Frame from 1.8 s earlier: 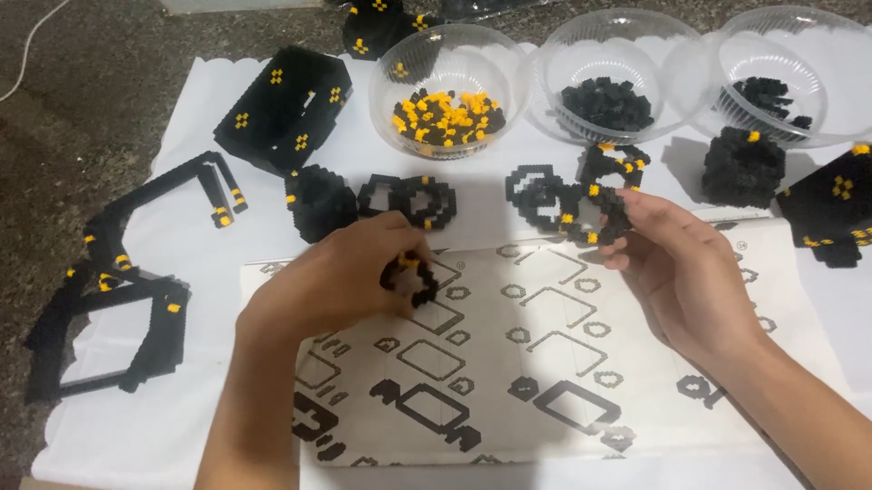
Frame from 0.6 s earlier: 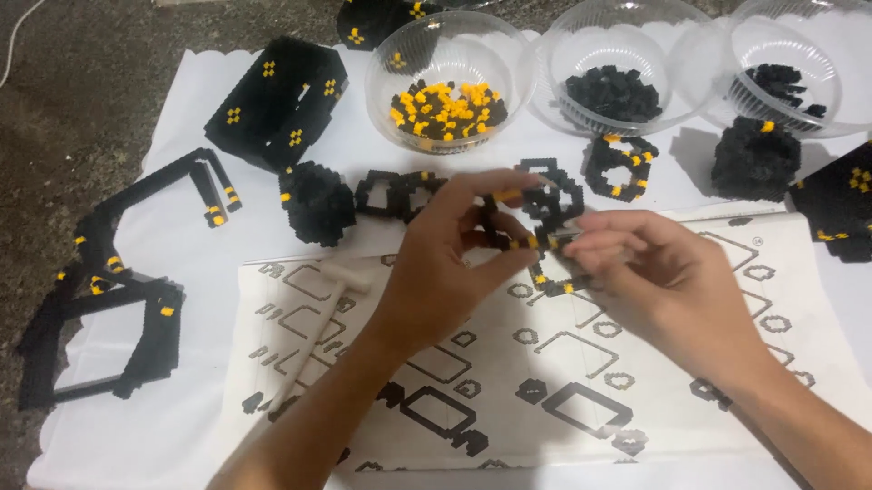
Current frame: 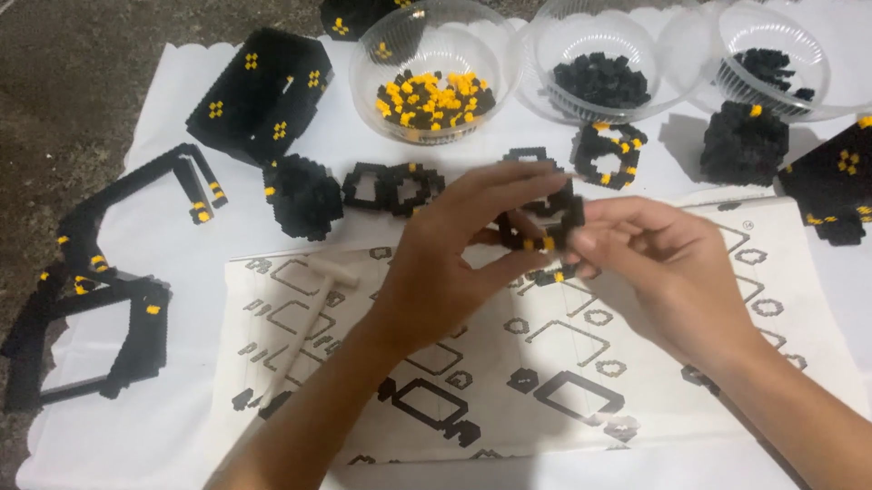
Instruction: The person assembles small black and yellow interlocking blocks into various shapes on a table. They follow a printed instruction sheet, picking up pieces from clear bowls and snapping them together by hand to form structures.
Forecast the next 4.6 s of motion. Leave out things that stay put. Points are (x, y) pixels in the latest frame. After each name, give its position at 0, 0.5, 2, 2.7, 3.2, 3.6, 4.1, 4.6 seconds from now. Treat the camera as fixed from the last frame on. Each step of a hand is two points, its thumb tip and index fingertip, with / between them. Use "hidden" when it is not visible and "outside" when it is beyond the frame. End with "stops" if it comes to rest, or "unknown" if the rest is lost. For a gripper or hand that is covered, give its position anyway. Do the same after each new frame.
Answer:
black and yellow squarish block ring: (541, 219) (552, 181) (502, 196) (500, 200) (495, 197) (497, 199) (530, 243) (552, 263)
black and yellow round block ring: (548, 265) (548, 265) (548, 265) (548, 265) (555, 266) (552, 268) (557, 268) (568, 269)
left hand: (548, 258)/(554, 180) (495, 205)/(500, 172) (518, 222)/(516, 214) (510, 228)/(512, 220) (510, 222)/(510, 217) (511, 222)/(510, 219) (540, 264)/(540, 268) (553, 289)/(555, 281)
right hand: (581, 245)/(573, 221) (597, 209)/(600, 196) (588, 227)/(572, 211) (591, 265)/(562, 232) (584, 294)/(560, 260) (588, 292)/(560, 260) (594, 298)/(570, 270) (591, 253)/(569, 232)

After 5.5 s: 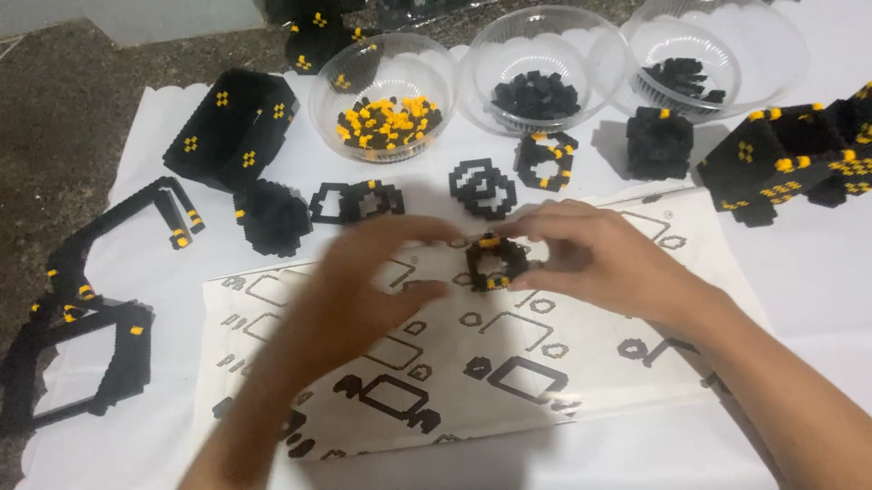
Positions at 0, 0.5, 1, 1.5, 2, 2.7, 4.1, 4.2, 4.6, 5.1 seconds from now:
small white plastic mallet: (274, 332) (275, 330) (357, 320) (445, 310) (457, 304) (473, 299) (478, 300) (481, 299) (478, 291) (474, 276)
left hand: (447, 293)/(454, 236) (240, 385)/(230, 345) (376, 409)/(388, 385) (415, 376)/(414, 374) (421, 367)/(421, 358) (435, 369)/(433, 348) (441, 367)/(434, 350) (440, 364)/(437, 341) (442, 352)/(438, 335) (441, 344)/(439, 321)
right hand: (514, 286)/(491, 235) (517, 291)/(492, 247) (515, 290)/(490, 274) (515, 286)/(492, 273) (515, 288)/(497, 271) (520, 298)/(498, 278) (524, 284)/(513, 273) (524, 284)/(520, 275) (517, 292)/(502, 263) (508, 293)/(492, 248)

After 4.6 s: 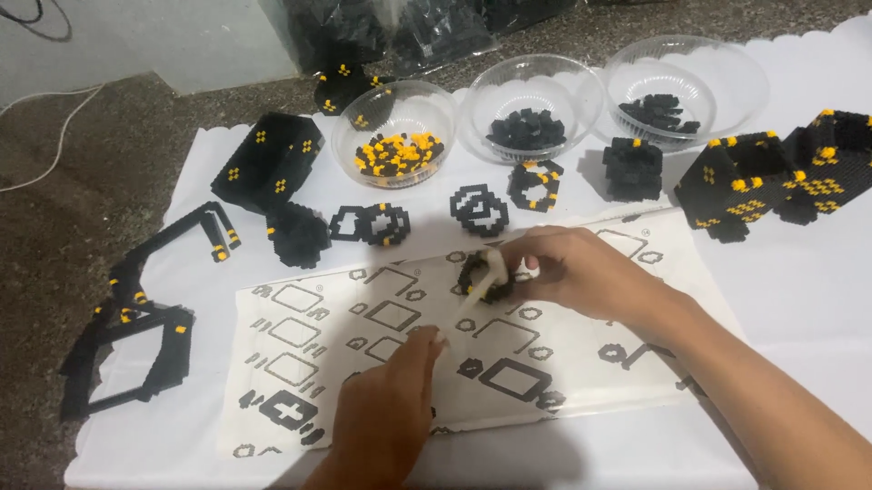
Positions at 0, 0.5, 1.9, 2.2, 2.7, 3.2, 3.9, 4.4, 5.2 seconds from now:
black and yellow squarish block ring: (484, 276) (484, 277) (459, 278) (458, 281) (457, 279) (453, 280) (458, 312) stops
black and yellow round block ring: (484, 282) (484, 282) (459, 285) (458, 286) (457, 284) (453, 285) (459, 317) stops
small white plastic mallet: (471, 299) (467, 285) (406, 287) (434, 298) (442, 295) (406, 278) (414, 313) (442, 310) (434, 292)
left hand: (437, 353)/(436, 339) (435, 344)/(435, 325) (376, 344)/(403, 354) (401, 353)/(404, 340) (407, 348)/(407, 329) (369, 341)/(384, 320) (381, 373)/(395, 355) (410, 368)/(412, 349) (398, 359)/(400, 333)
right hand: (503, 300)/(491, 274) (495, 300)/(483, 261) (488, 306)/(465, 263) (476, 314)/(469, 261) (471, 317)/(469, 235) (463, 319)/(445, 268) (486, 275)/(477, 269) (489, 322)/(458, 275) (482, 336)/(464, 283)

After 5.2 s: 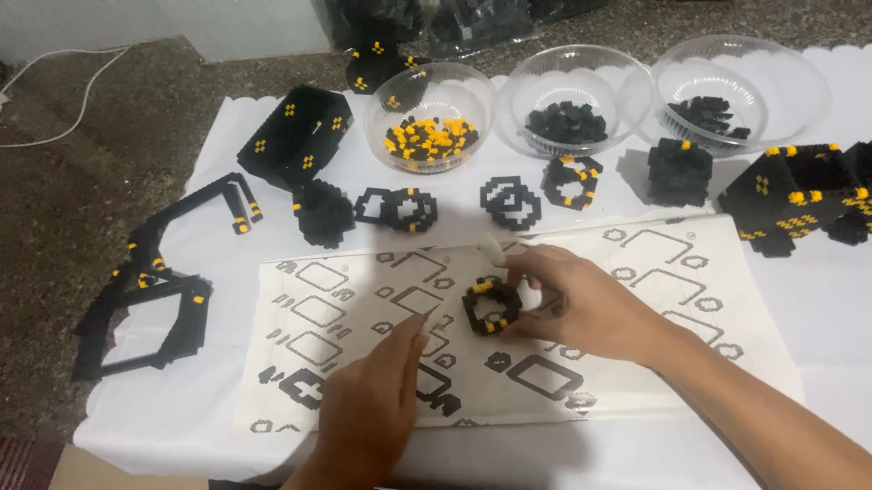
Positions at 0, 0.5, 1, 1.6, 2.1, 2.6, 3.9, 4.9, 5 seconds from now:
small white plastic mallet: (463, 282) (463, 300) (463, 285) (466, 286) (452, 296) (445, 302) (437, 307) (479, 338) (482, 316)
left hand: (423, 347)/(425, 321) (422, 354)/(428, 326) (422, 352)/(426, 315) (430, 353)/(429, 318) (408, 360)/(410, 330) (404, 363)/(404, 324) (389, 386)/(396, 339) (412, 408)/(440, 358) (428, 383)/(441, 340)
right hand: (508, 331)/(492, 276) (507, 332)/(502, 289) (507, 337)/(497, 289) (508, 336)/(504, 297) (509, 335)/(490, 286) (509, 336)/(494, 289) (511, 337)/(494, 284) (506, 338)/(492, 285) (505, 337)/(503, 299)

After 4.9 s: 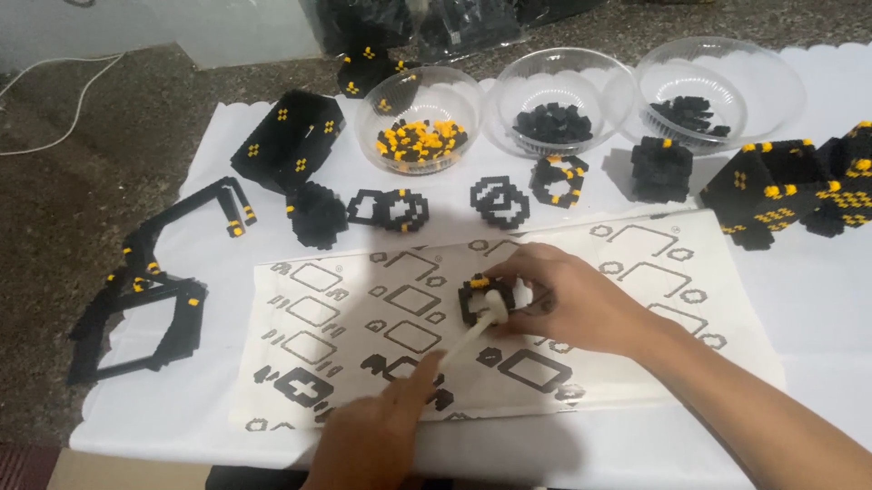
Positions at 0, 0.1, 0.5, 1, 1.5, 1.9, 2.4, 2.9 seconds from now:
small white plastic mallet: (471, 335) (473, 312) (474, 292) (469, 288) (464, 294) (452, 286) (442, 305) (425, 309)
left hand: (407, 404)/(433, 355) (422, 379)/(433, 336) (424, 358)/(438, 314) (414, 351)/(434, 312) (400, 356)/(431, 314) (394, 352)/(416, 308) (382, 368)/(407, 327) (388, 383)/(391, 340)
right hand: (497, 334)/(483, 282) (496, 333)/(493, 296) (498, 332)/(504, 302) (495, 332)/(504, 303) (499, 332)/(486, 273) stops

